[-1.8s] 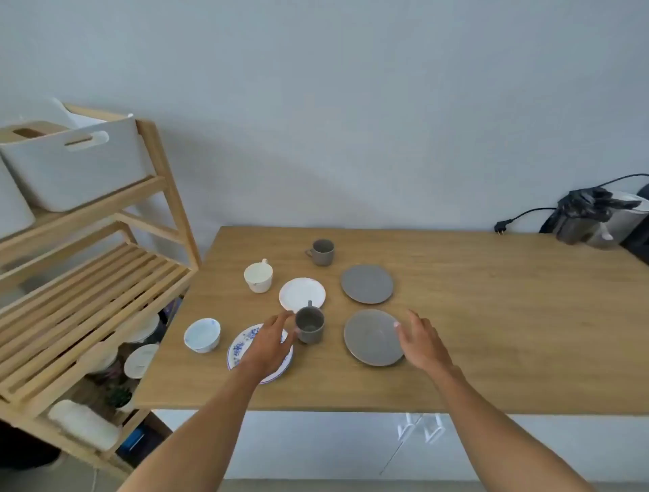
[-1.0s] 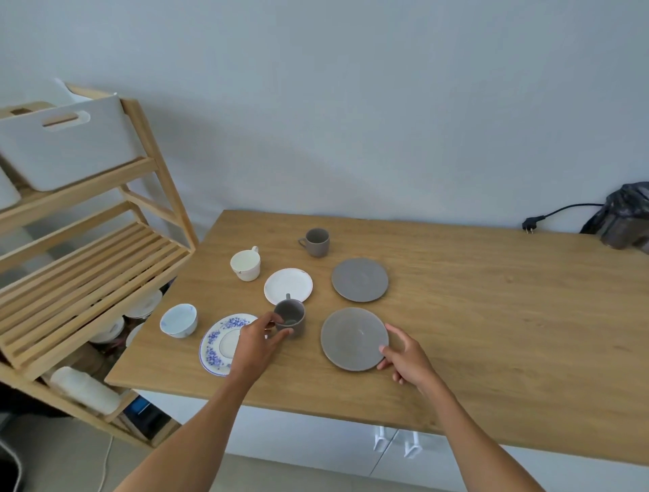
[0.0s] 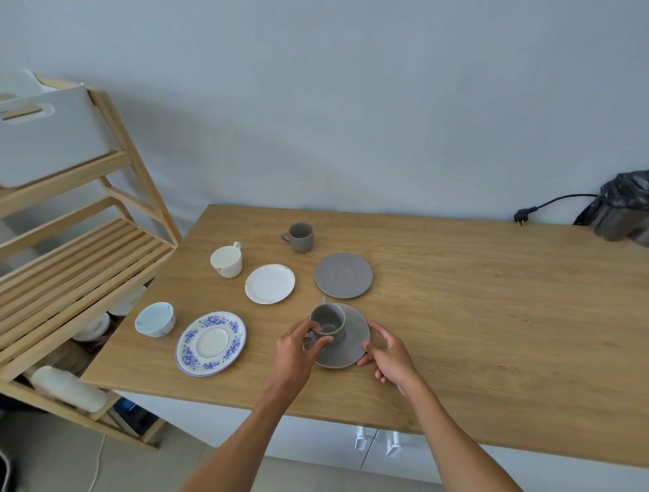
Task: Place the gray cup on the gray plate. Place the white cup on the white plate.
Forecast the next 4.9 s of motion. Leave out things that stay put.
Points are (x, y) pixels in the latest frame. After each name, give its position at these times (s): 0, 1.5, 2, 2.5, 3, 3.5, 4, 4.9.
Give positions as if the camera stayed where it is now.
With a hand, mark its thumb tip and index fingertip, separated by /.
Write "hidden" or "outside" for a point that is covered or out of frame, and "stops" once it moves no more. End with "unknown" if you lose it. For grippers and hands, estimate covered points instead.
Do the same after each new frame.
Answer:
pale blue patterned cup: (155, 320) (155, 320) (155, 320) (155, 319) (159, 305) (186, 320) stops
left hand: (331, 340)/(325, 330) (276, 337)/(264, 321) (154, 342)/(140, 325) (148, 337)/(146, 327) (146, 326)/(144, 315) (173, 336)/(173, 326) (174, 341)/(175, 328) (202, 266)/(202, 250)
right hand: (364, 342)/(370, 319) (367, 343)/(361, 334) (254, 339)/(251, 332) (229, 349)/(232, 327) (220, 335)/(229, 318) (219, 332)/(225, 316) (217, 333)/(220, 313) (272, 305)/(285, 289)

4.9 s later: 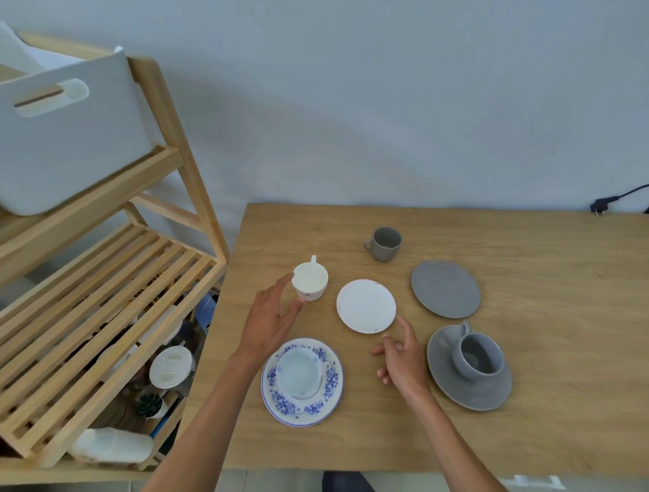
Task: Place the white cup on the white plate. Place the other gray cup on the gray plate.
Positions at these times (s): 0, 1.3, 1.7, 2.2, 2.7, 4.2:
white cup: (309, 280) (321, 273) stops
small white plate: (366, 306) (328, 285) stops
left hand: (303, 298)/(292, 274) (321, 289)/(319, 282) (321, 291)/(316, 279) (321, 287)/(306, 264) (324, 274)/(315, 260) (401, 248)/(392, 245)
right hand: (386, 335)/(393, 314) (350, 293)/(351, 274) (348, 291)/(348, 272) (348, 289)/(350, 273) (367, 283)/(363, 267) (474, 291)/(469, 277)

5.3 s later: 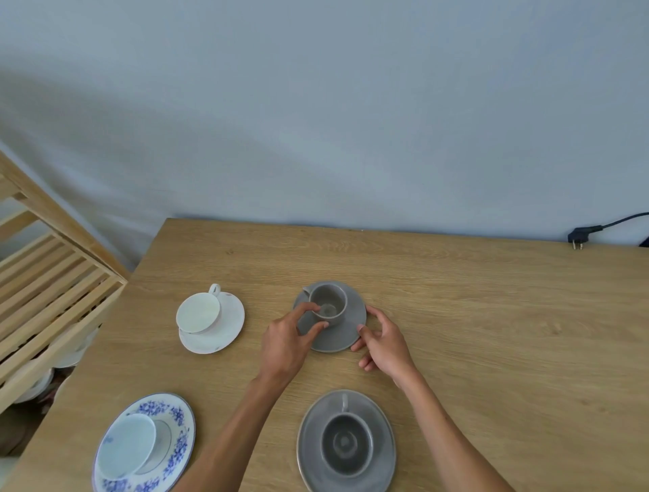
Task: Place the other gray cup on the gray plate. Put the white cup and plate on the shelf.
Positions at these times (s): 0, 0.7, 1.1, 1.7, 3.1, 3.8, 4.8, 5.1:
white cup: (200, 312) (200, 312) (200, 312) (200, 312) (160, 318) outside outside outside
small white plate: (212, 324) (212, 324) (212, 324) (212, 324) (168, 328) (4, 357) outside outside
left hand: (327, 323)/(318, 307) (319, 326)/(308, 303) (283, 348)/(279, 330) (147, 342)/(148, 322) (144, 343)/(141, 323) outside outside outside
right hand: (358, 325)/(363, 305) (362, 324)/(364, 307) (367, 317)/(360, 307) (238, 326)/(233, 316) (193, 331)/(197, 303) (50, 346)/(48, 316) outside outside

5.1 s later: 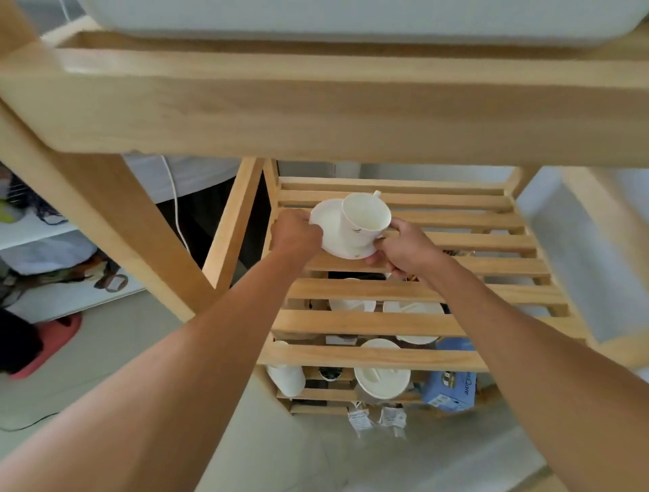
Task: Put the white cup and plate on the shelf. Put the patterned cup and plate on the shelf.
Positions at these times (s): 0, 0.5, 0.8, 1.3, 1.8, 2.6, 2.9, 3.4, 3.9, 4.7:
pale blue patterned cup: outside outside outside outside outside outside outside outside outside (498, 392)
blue floral patterned plate: outside outside outside outside outside outside outside outside outside (484, 414)
white cup: (363, 218) (345, 206) (340, 203) (334, 194) stops
small white plate: (346, 229) (334, 220) (335, 219) stops
left hand: (313, 232)/(312, 217) (305, 230)/(303, 219) (306, 227)/(302, 213) (307, 215)/(300, 204) (322, 234)/(322, 230) outside outside outside outside (415, 397)/(419, 347)
right hand: (382, 241)/(379, 220) (368, 226)/(364, 207) (361, 221)/(364, 205) (367, 217)/(364, 198) (409, 226)/(401, 218) unknown

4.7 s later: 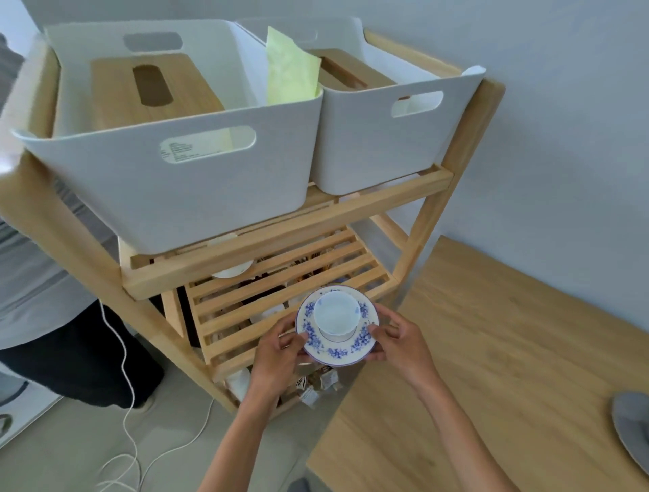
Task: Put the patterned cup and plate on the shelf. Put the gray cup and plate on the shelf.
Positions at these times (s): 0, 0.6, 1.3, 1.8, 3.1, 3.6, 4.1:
pale blue patterned cup: (337, 314) (310, 253) (309, 226) (310, 224) (314, 231) stops
blue floral patterned plate: (338, 327) (312, 263) (311, 234) stops
left hand: (307, 334)/(303, 314) (289, 272)/(291, 260) (294, 238)/(293, 236) (293, 234)/(294, 233) (395, 335)/(386, 316) outside outside
right hand: (368, 327)/(372, 306) (337, 261)/(336, 247) (331, 230)/(330, 218) (332, 229)/(331, 221) (451, 330)/(441, 313) outside outside

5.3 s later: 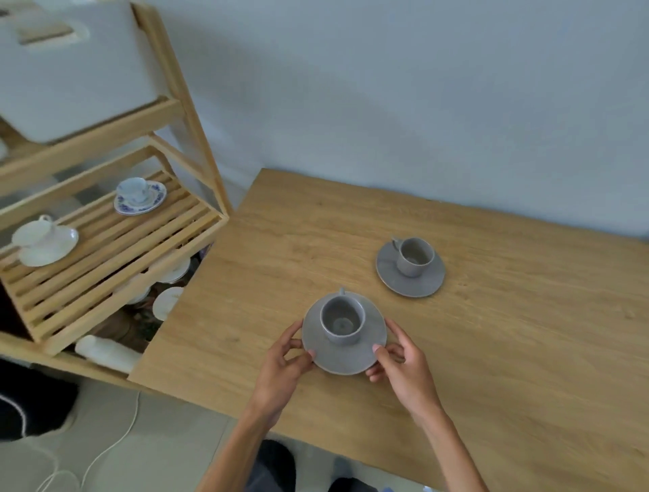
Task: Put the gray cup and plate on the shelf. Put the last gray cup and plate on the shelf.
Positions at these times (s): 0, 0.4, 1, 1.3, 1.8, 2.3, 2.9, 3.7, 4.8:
larger gray cup: (343, 319) (246, 285) (103, 262) (79, 263) (66, 267) (62, 270) (55, 271) hidden hidden
larger gray plate: (345, 335) (260, 302) (135, 277) (111, 276) (100, 281) (98, 285) (97, 278) stops
left hand: (317, 351)/(307, 318) (223, 318)/(209, 290) (90, 295)/(72, 274) (70, 295)/(61, 275) (65, 297)/(54, 283) (76, 294)/(35, 293) (92, 300)/(63, 293) (371, 284)/(361, 268) (385, 278)/(372, 250)
right hand: (374, 346)/(386, 316) (279, 303)/(290, 273) (145, 268)/(147, 238) (117, 267)/(115, 243) (99, 281)/(97, 249) (100, 289)/(104, 250) (125, 264)/(125, 259) (419, 280)/(411, 270) (433, 273)/(435, 251)

